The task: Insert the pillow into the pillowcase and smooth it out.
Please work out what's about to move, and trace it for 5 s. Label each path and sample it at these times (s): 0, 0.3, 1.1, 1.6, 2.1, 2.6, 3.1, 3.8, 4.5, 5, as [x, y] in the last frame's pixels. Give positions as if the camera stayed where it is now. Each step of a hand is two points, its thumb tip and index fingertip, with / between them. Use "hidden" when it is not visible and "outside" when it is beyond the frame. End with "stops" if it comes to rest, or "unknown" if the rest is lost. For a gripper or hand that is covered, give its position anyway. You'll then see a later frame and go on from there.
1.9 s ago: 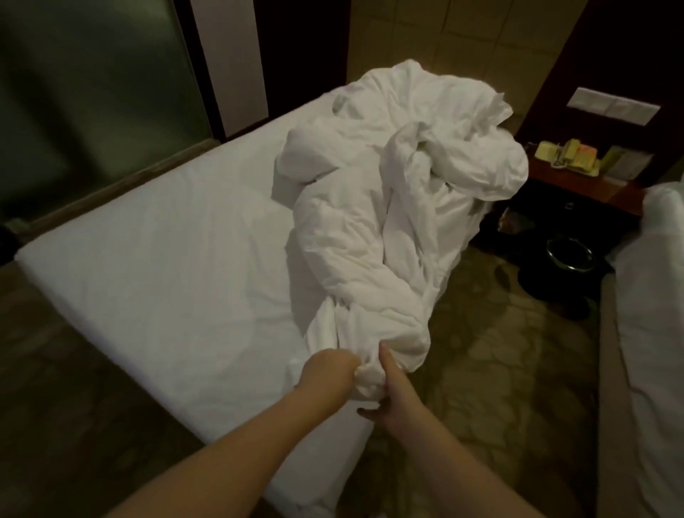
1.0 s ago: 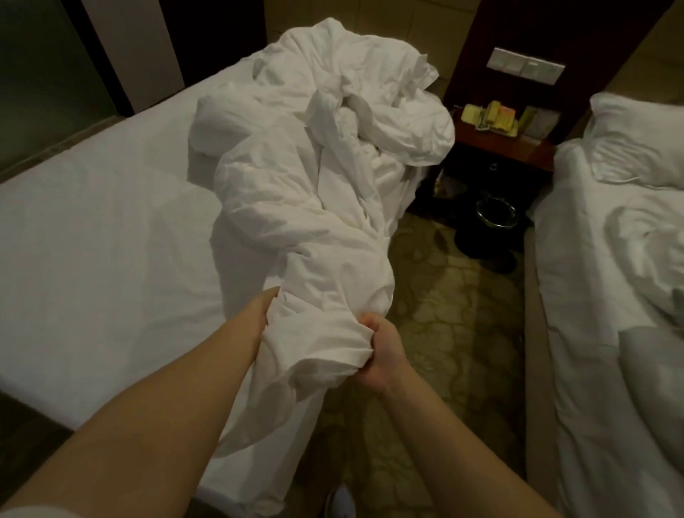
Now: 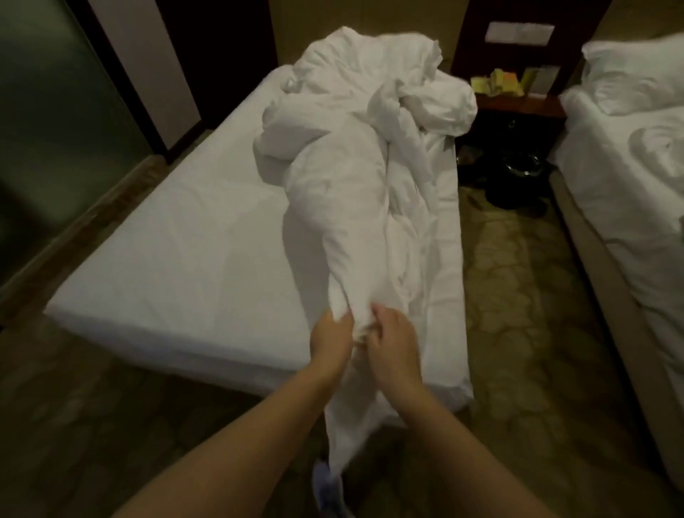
white duvet: [361, 171] [352, 175] [342, 114] [339, 132] [335, 129] [338, 126] [315, 139] [310, 134] [302, 116] [273, 137]
left hand: [345, 304]/[347, 308] [371, 303]/[379, 308] [362, 156]/[367, 160] [365, 238]/[361, 243] [338, 232]/[349, 240] [311, 192]/[317, 193] [299, 228]/[297, 240] [291, 221]/[297, 233] outside [155, 171]/[184, 194]
right hand: [373, 322]/[379, 297] [351, 333]/[371, 276] [432, 245]/[433, 242] [379, 265]/[393, 237] [371, 235]/[364, 238] [417, 258]/[405, 262] [309, 196]/[311, 173] [311, 193]/[317, 201] [264, 150]/[266, 112] [184, 171]/[167, 166]

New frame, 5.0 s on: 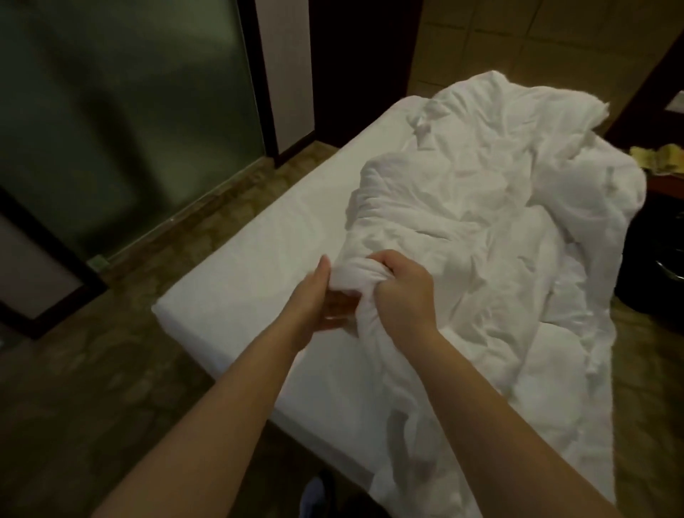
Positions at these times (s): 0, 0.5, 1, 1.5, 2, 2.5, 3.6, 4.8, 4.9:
white duvet: [486, 251] [425, 204] [367, 196] [218, 249] [199, 228] [251, 256] [481, 338] [350, 237] [350, 237]
left hand: [332, 254]/[349, 280] [335, 208]/[341, 204] [273, 121]/[285, 124] [106, 287]/[118, 295] [94, 244]/[115, 243] [171, 354]/[202, 346] [478, 485]/[470, 477] outside outside
right hand: [375, 274]/[358, 266] [387, 292]/[392, 270] [336, 266]/[336, 268] [152, 374]/[172, 361] [136, 330]/[165, 314] [193, 395]/[229, 378] outside outside outside

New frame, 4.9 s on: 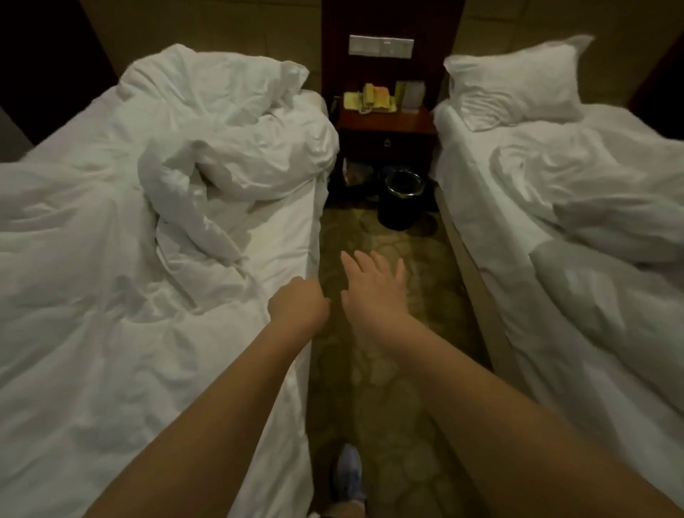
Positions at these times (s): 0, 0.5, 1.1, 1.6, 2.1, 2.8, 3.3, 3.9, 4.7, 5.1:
white duvet: [144, 267] [144, 267] [144, 267] [253, 85] [269, 103] [273, 75] [272, 45] [292, 44] [125, 274] [125, 274]
left hand: [325, 291]/[315, 286] [329, 153]/[320, 146] [318, 91]/[311, 85] [311, 102]/[311, 93] [319, 126]/[314, 123] [321, 71]/[323, 67] outside/[285, 0] [298, 6]/[293, 6] [310, 50]/[305, 40] [299, 65]/[290, 51]
right hand: [345, 286]/[344, 242] [348, 150]/[351, 133] [332, 81]/[331, 74] [324, 105]/[325, 107] [318, 128]/[328, 132] [330, 94]/[327, 125] [306, 27]/[306, 38] [323, 25]/[328, 28] [315, 55]/[319, 54] [317, 57]/[317, 49]

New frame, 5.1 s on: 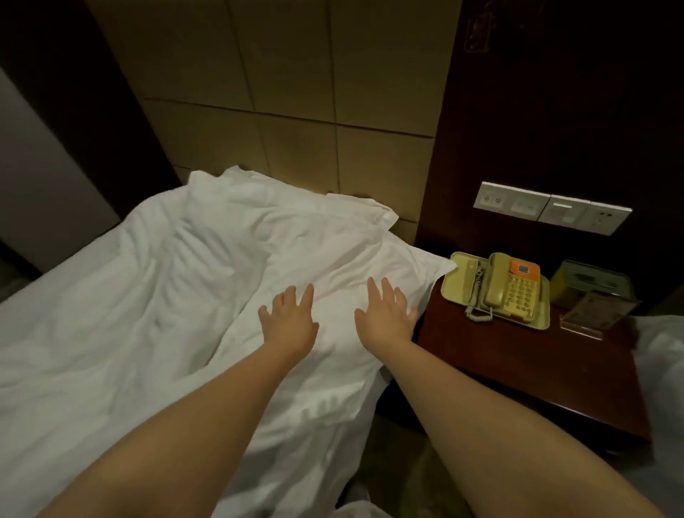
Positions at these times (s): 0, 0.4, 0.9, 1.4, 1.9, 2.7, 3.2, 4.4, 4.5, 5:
white duvet: [171, 342] [171, 342] [171, 342] outside outside hidden hidden outside stops
left hand: [316, 317]/[307, 280] outside outside outside outside unknown
right hand: [361, 305]/[372, 276] outside/[323, 502] outside outside outside unknown

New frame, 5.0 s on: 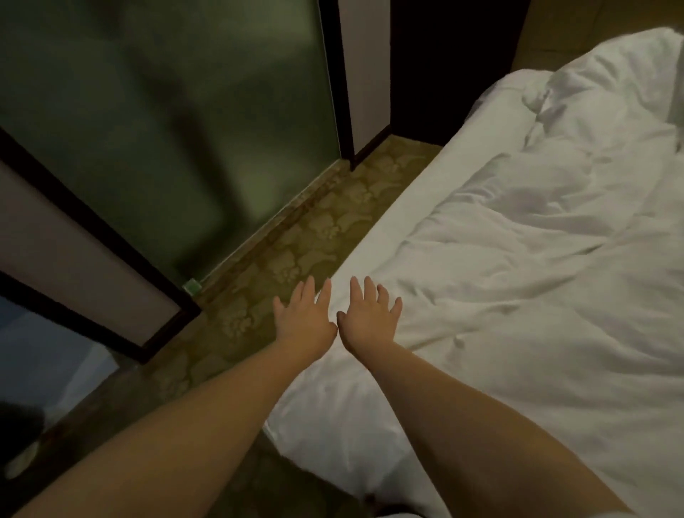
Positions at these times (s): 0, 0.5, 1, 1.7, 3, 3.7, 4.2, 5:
white duvet: [556, 299] [556, 299] [556, 299] [556, 299] [591, 99] [544, 13] [539, 11] [493, 22]
left hand: [340, 313]/[328, 270] [324, 198]/[330, 175] [340, 138]/[354, 117] [444, 48]/[454, 28] [534, 102]/[558, 101] [533, 32]/[533, 38] [512, 30]/[513, 38] [453, 42]/[453, 48]
right hand: [343, 305]/[357, 271] [330, 194]/[347, 176] [351, 138]/[369, 127] [455, 48]/[470, 34] [548, 104]/[548, 111] [518, 42]/[520, 48] [505, 41]/[505, 47] [447, 56]/[449, 65]

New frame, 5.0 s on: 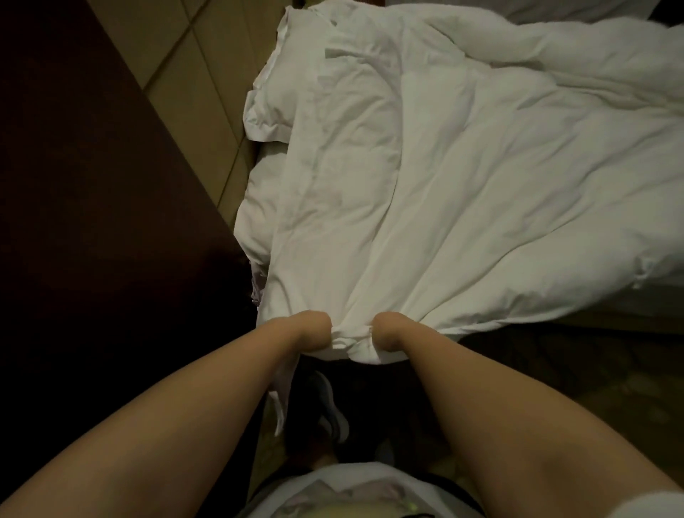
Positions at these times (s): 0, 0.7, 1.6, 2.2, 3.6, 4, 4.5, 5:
white duvet: [481, 171] [570, 158] [580, 146] [638, 148] [621, 152] [529, 199] [554, 154] [625, 59]
left hand: [324, 330]/[315, 333] [359, 280]/[372, 232] [381, 253]/[378, 224] [408, 261]/[404, 256] [415, 227]/[418, 214] [315, 364]/[310, 354] [342, 207]/[350, 201] [427, 27]/[426, 32]
right hand: [374, 331]/[378, 326] [401, 275]/[398, 257] [428, 237]/[420, 228] [422, 301]/[423, 285] [462, 247]/[451, 232] [392, 387]/[390, 375] [424, 231]/[422, 223] [522, 98]/[517, 97]

